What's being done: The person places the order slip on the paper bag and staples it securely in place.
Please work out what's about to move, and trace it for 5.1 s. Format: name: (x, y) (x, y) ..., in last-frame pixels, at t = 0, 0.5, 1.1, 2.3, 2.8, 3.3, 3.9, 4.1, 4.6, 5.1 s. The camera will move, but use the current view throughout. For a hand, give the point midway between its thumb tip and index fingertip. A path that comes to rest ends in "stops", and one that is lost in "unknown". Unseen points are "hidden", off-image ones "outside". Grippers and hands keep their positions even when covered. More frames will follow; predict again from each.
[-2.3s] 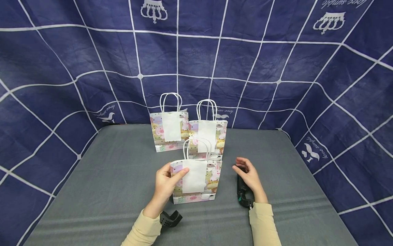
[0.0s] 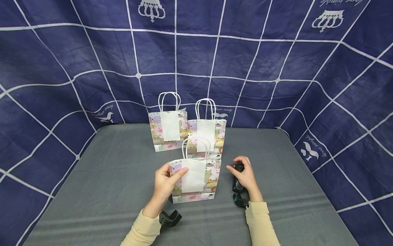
black stapler: (238, 178) (237, 175) (238, 173) (237, 174) (235, 173) (235, 170) (235, 168) (235, 166) (235, 163) (235, 160)
right hand: (230, 166) (232, 163) (233, 160) (232, 162) (231, 160) (231, 157) (231, 154) (233, 152) (233, 147) (233, 143)

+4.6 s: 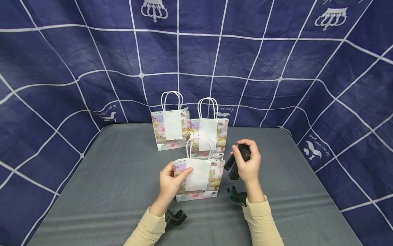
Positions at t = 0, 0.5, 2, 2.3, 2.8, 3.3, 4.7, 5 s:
patterned paper bag with white order slip: (198, 179) (197, 178) (194, 178) (194, 178) (194, 178) (195, 179) (194, 187) (194, 187)
black stapler: (237, 161) (237, 158) (204, 152) (203, 151) (201, 151) (201, 150) (196, 158) (197, 159)
left hand: (186, 168) (185, 167) (184, 168) (185, 168) (184, 168) (185, 169) (189, 176) (192, 175)
right hand: (235, 146) (235, 142) (199, 140) (196, 140) (192, 138) (189, 139) (183, 149) (183, 151)

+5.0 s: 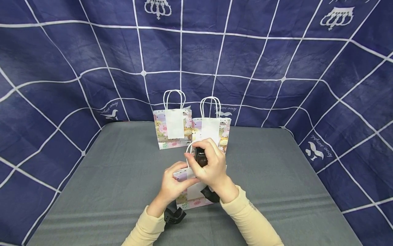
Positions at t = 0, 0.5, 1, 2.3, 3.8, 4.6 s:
black stapler: (201, 159) (201, 160) (201, 161) (201, 162) (202, 163) (209, 161)
left hand: (195, 175) (195, 175) (194, 176) (195, 176) (194, 178) (185, 173)
right hand: (186, 151) (197, 154) (221, 152) (202, 174) (201, 175) (204, 171)

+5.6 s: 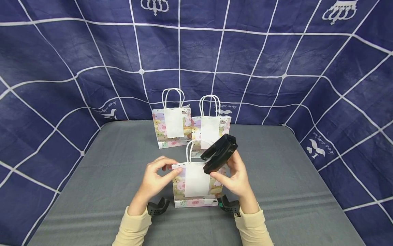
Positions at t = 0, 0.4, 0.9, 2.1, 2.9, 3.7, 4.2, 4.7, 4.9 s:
patterned paper bag with white order slip: (197, 184) (192, 178) (185, 173) (162, 160) (149, 157) (144, 157) stops
black stapler: (220, 154) (220, 150) (224, 145) (237, 142) (239, 145) (239, 149) (238, 154) (237, 156) (237, 157)
left hand: (176, 170) (172, 167) (163, 161) (133, 152) (115, 151) stops
right hand: (215, 160) (216, 158) (229, 152) (241, 147) (243, 150) (243, 152) (241, 154) (240, 156) (239, 157)

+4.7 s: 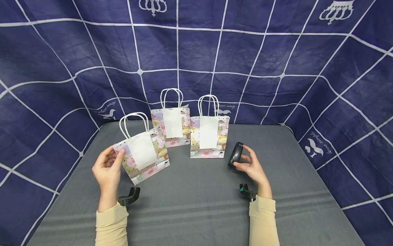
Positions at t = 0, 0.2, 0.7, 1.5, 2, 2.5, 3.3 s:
black stapler: (236, 155) (235, 156) (234, 159) (235, 159) (234, 161) stops

